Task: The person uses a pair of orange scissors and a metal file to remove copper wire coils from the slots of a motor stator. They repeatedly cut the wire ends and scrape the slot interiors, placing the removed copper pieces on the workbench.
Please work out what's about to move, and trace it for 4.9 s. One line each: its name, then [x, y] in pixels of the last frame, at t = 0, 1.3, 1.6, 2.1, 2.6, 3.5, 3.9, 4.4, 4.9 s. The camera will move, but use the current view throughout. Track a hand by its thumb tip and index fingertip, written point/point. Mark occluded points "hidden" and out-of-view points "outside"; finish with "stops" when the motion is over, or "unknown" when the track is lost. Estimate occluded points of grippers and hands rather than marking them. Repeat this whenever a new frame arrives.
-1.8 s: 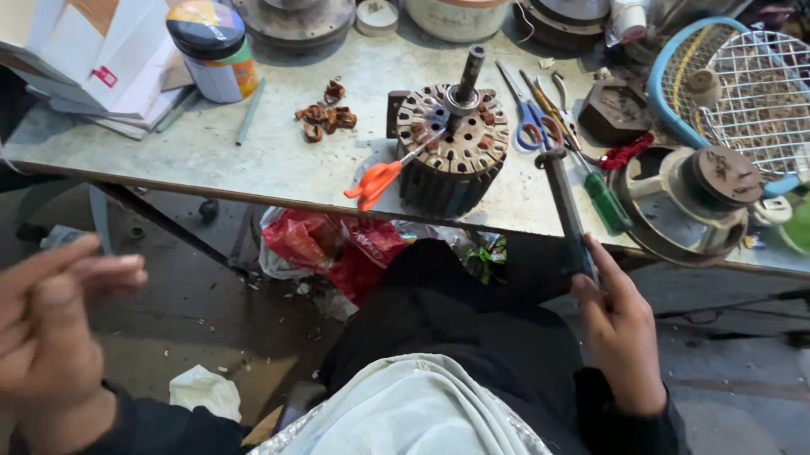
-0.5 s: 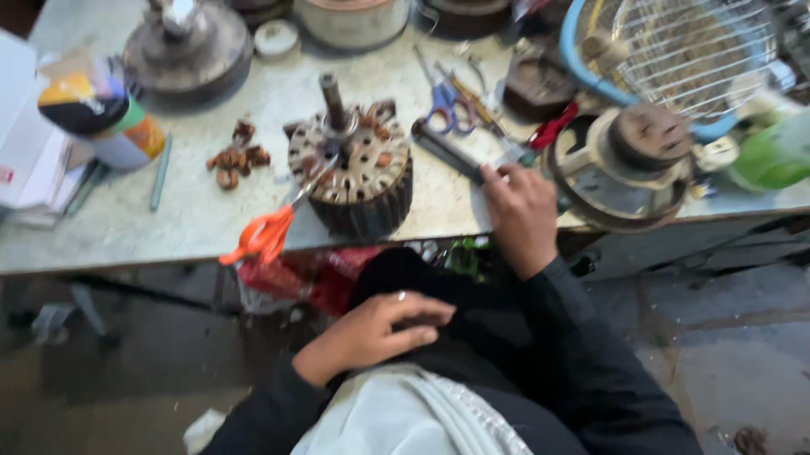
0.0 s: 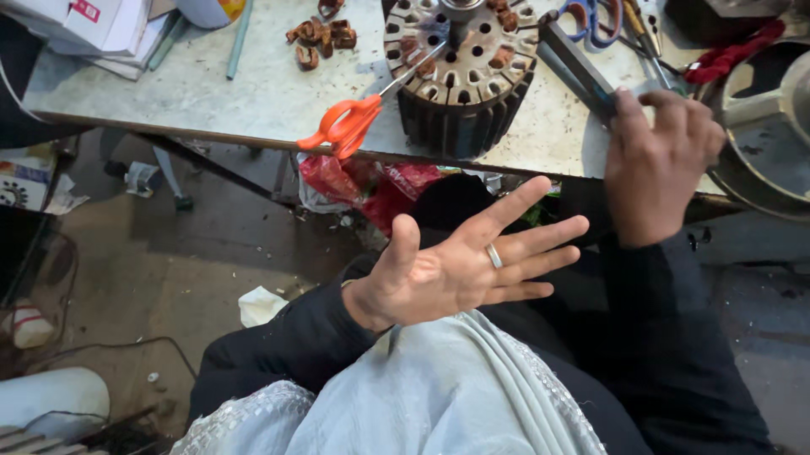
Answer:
orange-handled scissors: [371, 104] [371, 104] [371, 104] [358, 110] [351, 112] [355, 141] [365, 140] [373, 142] [361, 140]
dark metal file with flat chisel end: [605, 97] [597, 110] [597, 110] [597, 110] [591, 91] [510, 99] [535, 106] [628, 126] [609, 128]
left hand: [393, 212]/[542, 183] [318, 197]/[282, 126] [316, 179]/[327, 98] [272, 174]/[332, 120] [240, 152]/[319, 115] [258, 179]/[330, 130] [287, 178]/[342, 127] [385, 159]/[397, 147] [289, 133]/[294, 109]
right hand: [620, 126]/[623, 98] [532, 270]/[562, 212] [568, 239]/[598, 194] [581, 149]/[603, 106] [600, 125]/[616, 98] [545, 177]/[529, 104] [559, 176]/[552, 109] [627, 176]/[641, 123] [613, 153]/[613, 119]

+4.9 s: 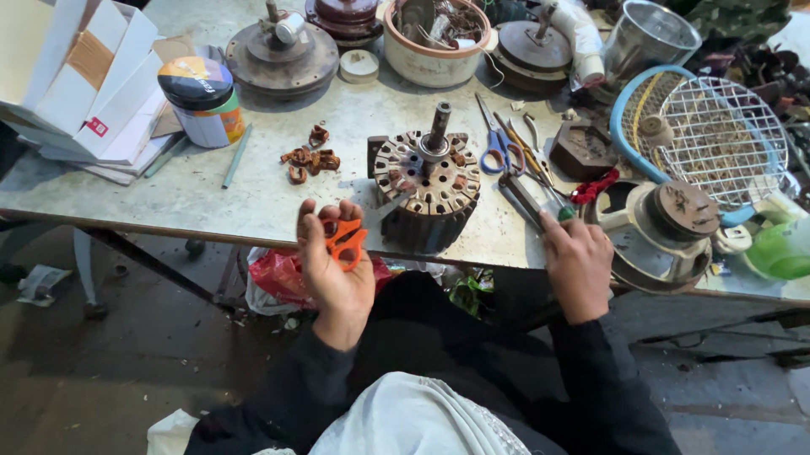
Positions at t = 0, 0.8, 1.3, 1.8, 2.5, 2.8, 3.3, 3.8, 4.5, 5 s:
orange-handled scissors: [364, 224] [513, 318] [516, 404] [513, 422] [530, 400] [531, 387] [512, 356] [507, 356] [448, 342] [528, 314]
dark metal file with flat chisel end: [540, 219] [560, 221] stops
slotted motor stator with shaft: [427, 183] [427, 183] [427, 183] [427, 183] [427, 183] [431, 180] [438, 185] [434, 173] [435, 175] [434, 164]
left hand: [305, 219]/[309, 201] [428, 305]/[474, 239] [402, 295]/[499, 271] [399, 296]/[493, 266] [446, 176]/[383, 108] [465, 156]/[410, 95] [469, 174]/[460, 101] [447, 135]/[484, 102] [451, 154]/[484, 127] [451, 138]/[475, 115]
right hand: [546, 236]/[542, 213] [530, 307]/[499, 305] [506, 413]/[497, 393] [487, 435]/[486, 415] [510, 411]/[506, 395] [507, 411]/[502, 376] [514, 386]/[508, 346] [502, 386]/[502, 354] [466, 364]/[449, 341] [524, 345]/[520, 293]

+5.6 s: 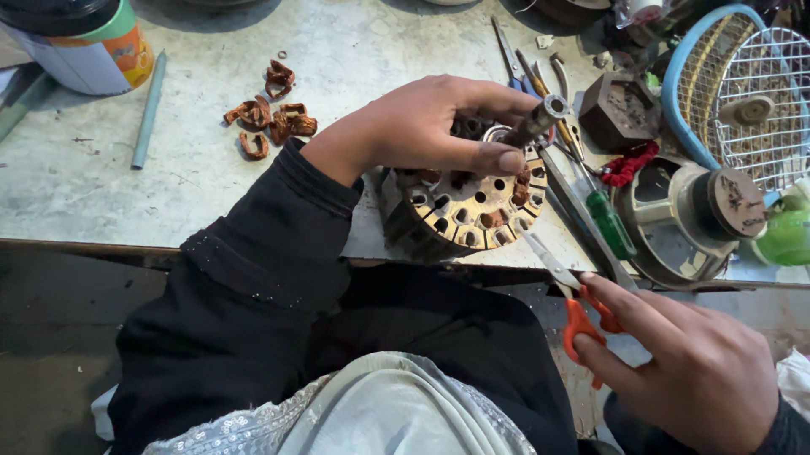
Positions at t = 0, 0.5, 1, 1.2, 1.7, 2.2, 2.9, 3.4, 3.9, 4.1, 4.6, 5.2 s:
orange-handled scissors: [567, 293] [563, 298] [557, 298] [546, 290] [542, 282] [521, 286] [601, 314] [573, 287] [530, 285] [537, 297] [617, 396] [631, 421]
slotted motor stator with shaft: [468, 193] [473, 193] [474, 196] [470, 193] [471, 192] [463, 193] [469, 192] [468, 190] [479, 215] stops
left hand: [516, 176]/[531, 104] [518, 170]/[529, 106] [523, 176]/[540, 128] [517, 172]/[541, 122] [513, 160]/[537, 110] [506, 157]/[526, 115] [504, 155]/[517, 107] [506, 156]/[520, 95] [474, 111]/[521, 70] [416, 123]/[477, 75] [287, 434]/[442, 244] outside
right hand: [579, 344]/[585, 282] [579, 351]/[581, 288] [572, 345]/[569, 286] [562, 339]/[555, 280] [553, 324]/[549, 273] [528, 332]/[527, 279] [577, 351]/[575, 295] [648, 304]/[538, 292] [606, 309]/[523, 301] [591, 305]/[532, 322] [666, 434]/[600, 410] outside/[614, 426]

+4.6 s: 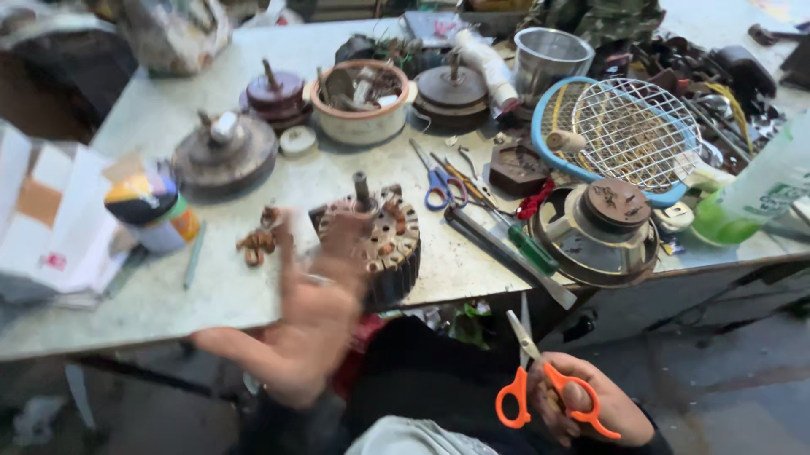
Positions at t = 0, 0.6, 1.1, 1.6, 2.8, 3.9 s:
orange-handled scissors: [537, 367] [574, 400] [580, 373] [562, 380] [495, 381] [478, 385]
left hand: [203, 345]/[292, 223] outside/[626, 447] [377, 362]/[321, 266] [313, 330]/[257, 268] [461, 422]/[458, 350] [433, 384]/[442, 426]
right hand: [573, 387]/[535, 389] [617, 431]/[570, 413] [609, 406]/[569, 392] [581, 408]/[557, 389] [504, 424]/[492, 383] [532, 451]/[531, 434]

